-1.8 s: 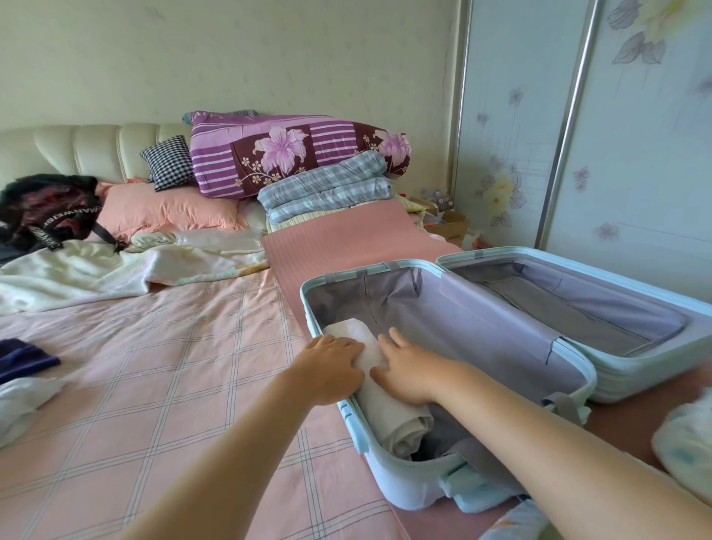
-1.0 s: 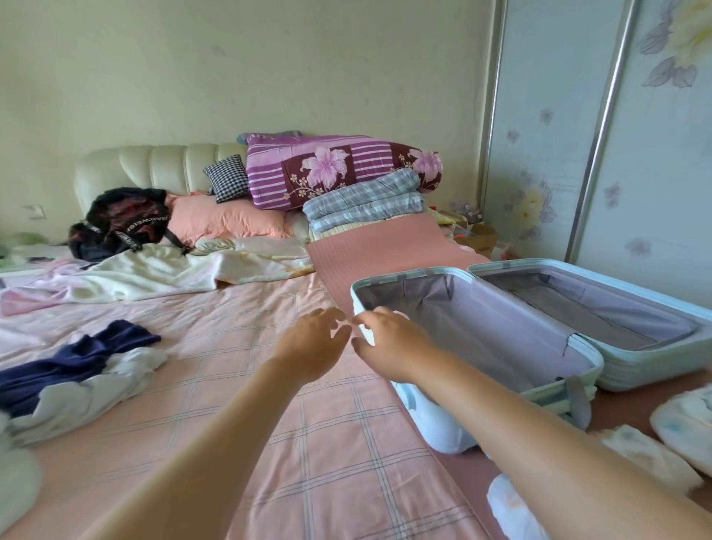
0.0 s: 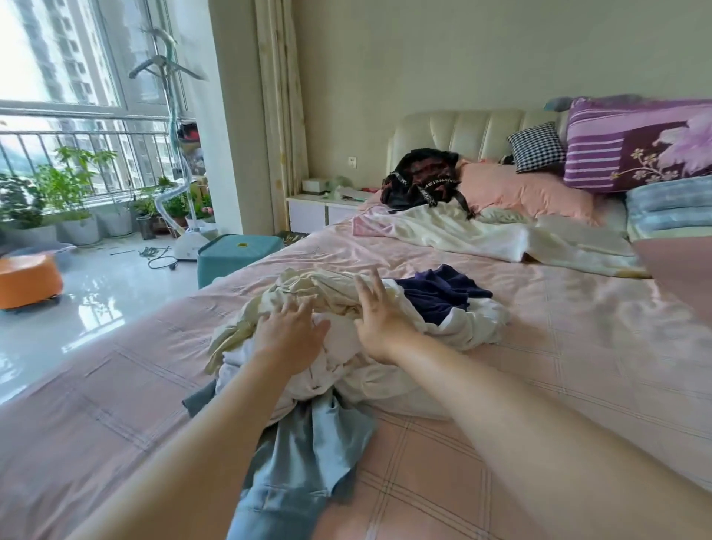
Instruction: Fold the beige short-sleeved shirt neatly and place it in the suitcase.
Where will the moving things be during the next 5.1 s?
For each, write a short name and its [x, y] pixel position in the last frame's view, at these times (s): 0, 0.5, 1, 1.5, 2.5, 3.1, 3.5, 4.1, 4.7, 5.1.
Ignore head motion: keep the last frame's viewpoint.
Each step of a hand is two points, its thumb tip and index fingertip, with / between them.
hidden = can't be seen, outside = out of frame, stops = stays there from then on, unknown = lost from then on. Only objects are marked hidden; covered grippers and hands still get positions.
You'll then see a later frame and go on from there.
beige T-shirt with cartoon print: [323, 296] [368, 310] [445, 358] [478, 447] [502, 407] [642, 478] [642, 465] [630, 462] [606, 459] outside
left hand: [326, 314]/[312, 290] [350, 306]/[338, 253] [574, 424]/[541, 363] [656, 514]/[624, 488] [527, 459]/[522, 415] [522, 415]/[533, 399] outside/[624, 532] [529, 433]/[564, 447] [584, 539]/[571, 512] outside
right hand: [362, 318]/[358, 273] [412, 293]/[402, 298] [703, 369]/outside outside [565, 495]/[533, 435] outside [672, 531]/[624, 498] outside [690, 533]/[630, 465] outside

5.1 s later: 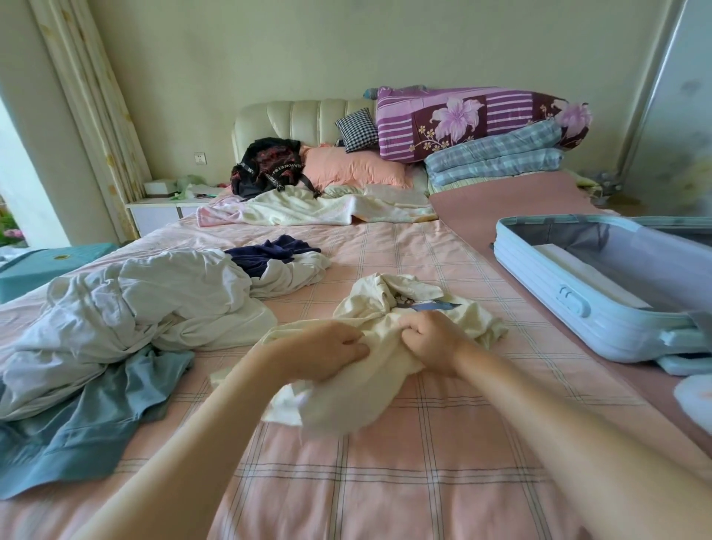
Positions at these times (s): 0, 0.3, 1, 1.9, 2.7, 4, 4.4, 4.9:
beige T-shirt with cartoon print: [373, 351] [400, 409] [394, 402] [398, 379] [408, 388] [409, 402] [405, 406] [461, 480]
left hand: [370, 349]/[354, 362] [394, 374]/[402, 376] [324, 332]/[323, 331] [347, 292]/[354, 268] [406, 304]/[418, 306] [404, 405]/[389, 400] [387, 492]/[392, 468] [442, 473]/[450, 453]
right hand: [406, 328]/[410, 342] [464, 353]/[447, 366] [442, 335]/[444, 350] [466, 316]/[468, 316] [443, 343]/[448, 349] [493, 416]/[450, 385] [464, 482]/[456, 478] [512, 442]/[506, 465]

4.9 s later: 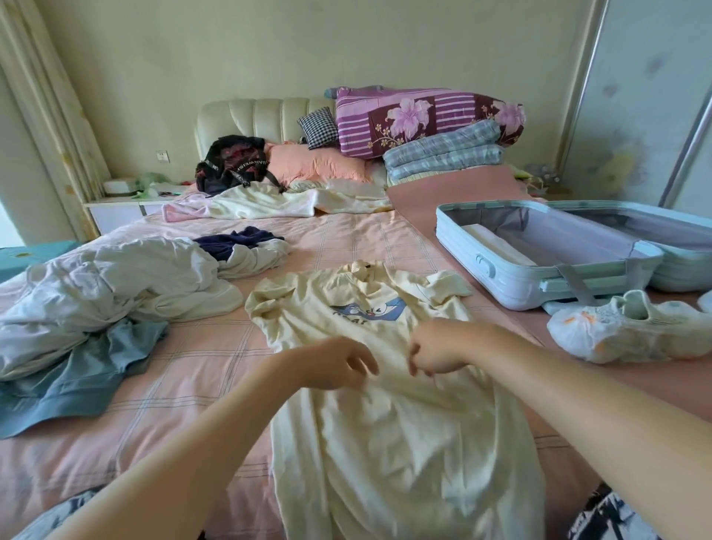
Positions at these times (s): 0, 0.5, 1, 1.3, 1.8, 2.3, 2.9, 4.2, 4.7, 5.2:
beige T-shirt with cartoon print: [384, 390] [368, 385] [373, 349] [370, 349] [359, 343] [363, 335] [348, 331] [337, 336] [347, 352] [368, 346]
left hand: [369, 385]/[377, 373] [277, 400]/[285, 399] [324, 278]/[338, 267] [331, 275]/[333, 279] [311, 272]/[305, 277] [328, 257]/[332, 256] [267, 290]/[264, 296] [199, 330]/[217, 329] [286, 308]/[303, 296] [385, 287]/[382, 294]
right hand: [423, 362]/[418, 378] [351, 362]/[341, 368] [395, 284]/[383, 277] [406, 274]/[395, 274] [384, 264]/[385, 261] [391, 257]/[390, 258] [318, 272]/[305, 264] [224, 340]/[235, 314] [314, 305]/[317, 293] [454, 289]/[452, 275]

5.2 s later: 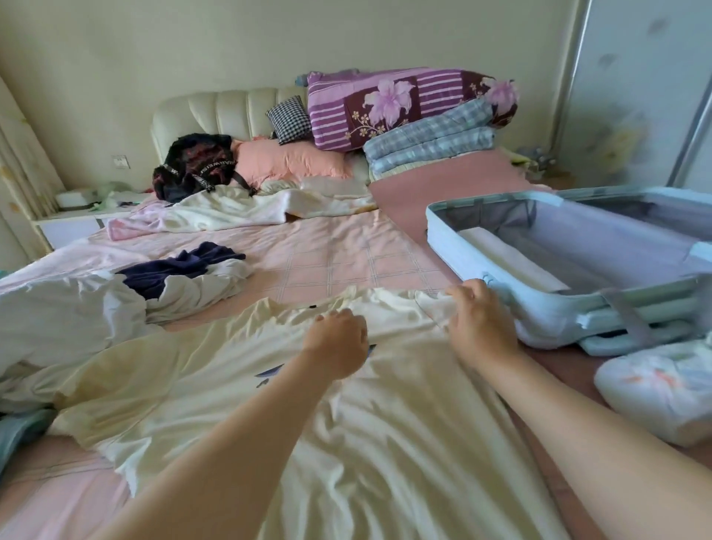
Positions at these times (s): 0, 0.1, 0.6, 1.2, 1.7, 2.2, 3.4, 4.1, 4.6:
beige T-shirt with cartoon print: [345, 412] [346, 408] [369, 398] [353, 401] [349, 402] [338, 404] [304, 422] [305, 404] [301, 398]
left hand: [362, 330]/[359, 338] [372, 316]/[380, 319] [401, 275]/[408, 281] [409, 312]/[414, 289] [443, 306]/[453, 300] [351, 301]/[348, 313] [308, 318]/[303, 326] [316, 302]/[311, 284] [271, 287]/[279, 282]
right hand: [456, 325]/[451, 304] [448, 325]/[456, 301] [452, 291]/[442, 278] [445, 315]/[433, 300] [447, 333]/[430, 330] [426, 314]/[426, 313] [368, 349]/[354, 315] [355, 299]/[359, 299] [351, 277]/[352, 275]

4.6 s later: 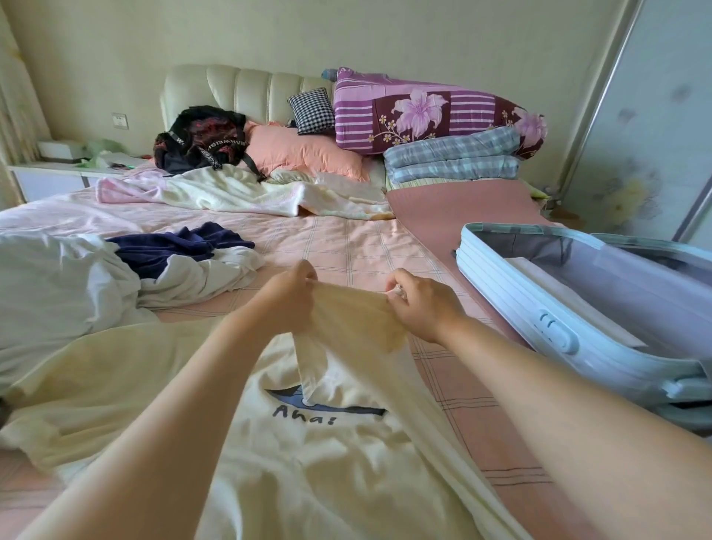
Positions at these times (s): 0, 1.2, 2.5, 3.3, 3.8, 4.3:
beige T-shirt with cartoon print: [323, 429] [314, 393] [345, 393] [371, 475] [331, 495] [339, 514]
left hand: [301, 288]/[309, 283] [255, 281]/[254, 273] [315, 314]/[342, 294] [417, 423]/[416, 428] [365, 519]/[356, 466] outside
right hand: [394, 291]/[392, 288] [396, 285]/[391, 302] [384, 363]/[379, 341] [498, 523]/[482, 486] outside outside

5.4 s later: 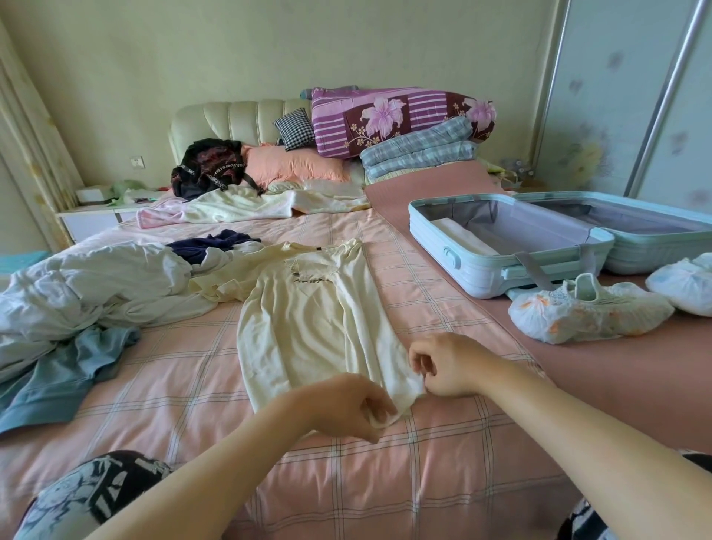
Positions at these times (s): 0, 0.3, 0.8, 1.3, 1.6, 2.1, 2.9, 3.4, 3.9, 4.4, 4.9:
beige T-shirt with cartoon print: [315, 328] [316, 326] [318, 330] [308, 327] [308, 325] [304, 299] [329, 296] [333, 301] stops
left hand: [381, 427]/[395, 414] [378, 417]/[378, 390] [328, 363]/[335, 363] [238, 352]/[244, 357] [242, 354]/[236, 362] [209, 292]/[216, 269] [288, 248]/[297, 238] [286, 253]/[296, 251] [299, 246]/[306, 249] [284, 242]/[291, 245] [306, 253]/[307, 251]
right hand: [431, 375]/[419, 373] [418, 382]/[406, 383] [381, 356]/[371, 363] [266, 372]/[263, 366] [283, 374]/[280, 376] [238, 290]/[227, 273] [348, 254]/[352, 251] [349, 249]/[352, 243] [345, 247]/[338, 243] [338, 247]/[338, 249] [346, 245]/[344, 238]

